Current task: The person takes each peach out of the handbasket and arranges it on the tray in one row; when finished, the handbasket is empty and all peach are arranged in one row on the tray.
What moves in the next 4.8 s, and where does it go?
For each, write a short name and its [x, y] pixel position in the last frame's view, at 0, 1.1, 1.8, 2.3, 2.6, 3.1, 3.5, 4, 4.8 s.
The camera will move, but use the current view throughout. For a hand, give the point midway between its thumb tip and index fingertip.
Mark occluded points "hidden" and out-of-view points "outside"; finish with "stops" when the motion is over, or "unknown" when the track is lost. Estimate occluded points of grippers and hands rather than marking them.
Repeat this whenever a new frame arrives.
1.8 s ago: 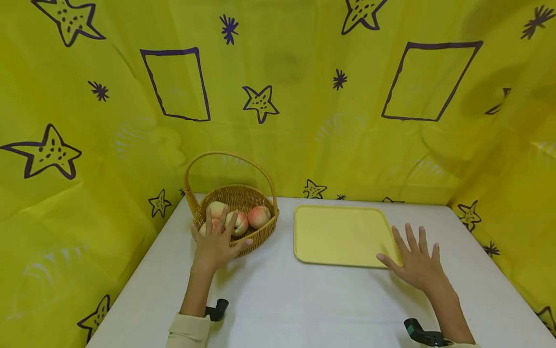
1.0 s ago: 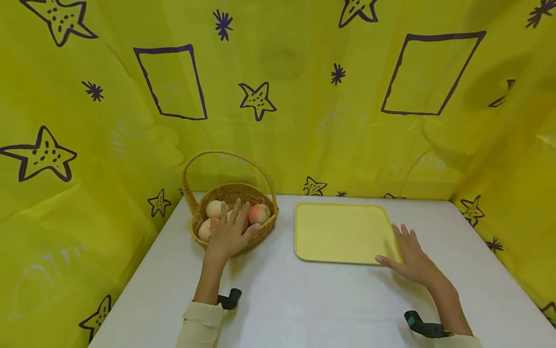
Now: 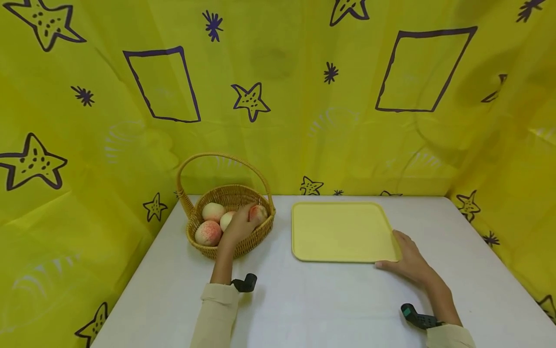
pink and cream peach: [257, 215] [258, 214] [258, 214] [258, 214] [259, 214] [258, 209] [253, 206] [246, 206] [248, 207]

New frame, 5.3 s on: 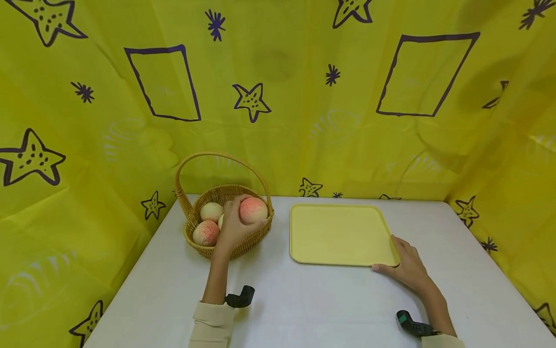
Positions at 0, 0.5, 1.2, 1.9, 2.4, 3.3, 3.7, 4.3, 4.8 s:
pink and cream peach: [253, 211] [260, 215] [288, 227] [300, 234] [317, 237] [341, 231] [352, 230] [363, 226] [369, 224]
left hand: [263, 210] [271, 213] [296, 228] [310, 231] [324, 237] [349, 230] [357, 229] [369, 225] [372, 224]

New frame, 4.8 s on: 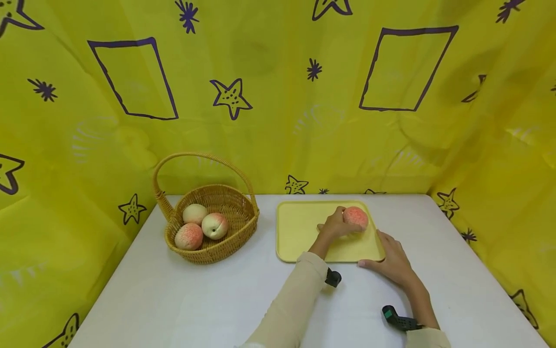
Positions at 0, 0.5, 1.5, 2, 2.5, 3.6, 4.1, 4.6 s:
left hand: [358, 220] [362, 216] [365, 218] [363, 219] [349, 225] [286, 227] [224, 210] [217, 215]

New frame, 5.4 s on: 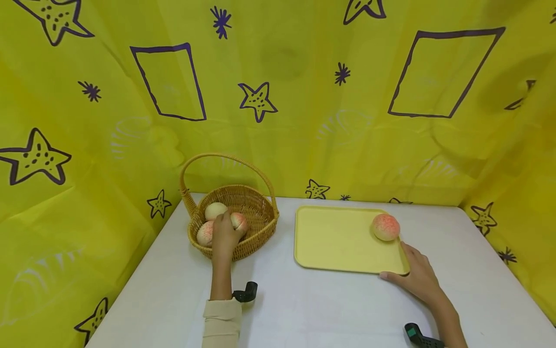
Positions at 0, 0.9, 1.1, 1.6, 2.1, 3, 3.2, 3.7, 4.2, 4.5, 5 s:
pink and cream peach: [236, 224] [243, 223] [244, 223] [244, 225] [240, 223] [235, 211] [234, 211] [233, 212] [243, 214] [260, 222] [297, 228]
left hand: [241, 218] [251, 220] [252, 219] [249, 217] [244, 215] [236, 208] [235, 209] [237, 210] [249, 213] [269, 222] [308, 227]

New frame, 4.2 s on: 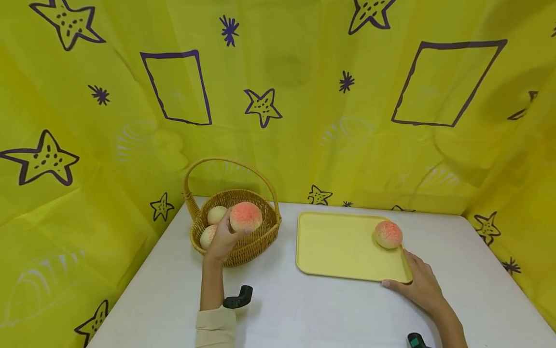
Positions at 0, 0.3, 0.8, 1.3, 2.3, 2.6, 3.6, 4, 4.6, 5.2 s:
pink and cream peach: [246, 217] [263, 226] [300, 233] [326, 248] [344, 244] [352, 238] [363, 232] stops
left hand: [252, 217] [272, 227] [310, 232] [336, 247] [355, 245] [363, 239] [373, 232] [371, 231] [370, 230] [367, 229]

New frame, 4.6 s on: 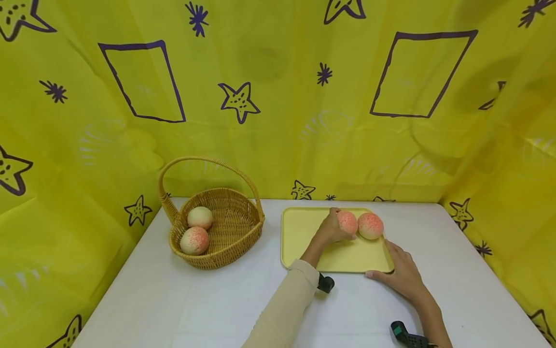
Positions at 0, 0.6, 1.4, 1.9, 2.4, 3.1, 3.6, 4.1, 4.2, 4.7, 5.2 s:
left hand: [353, 223] [350, 222] [342, 227] [340, 234] [322, 234] [261, 218] [213, 214] [208, 220] [208, 221] [211, 226] [212, 230]

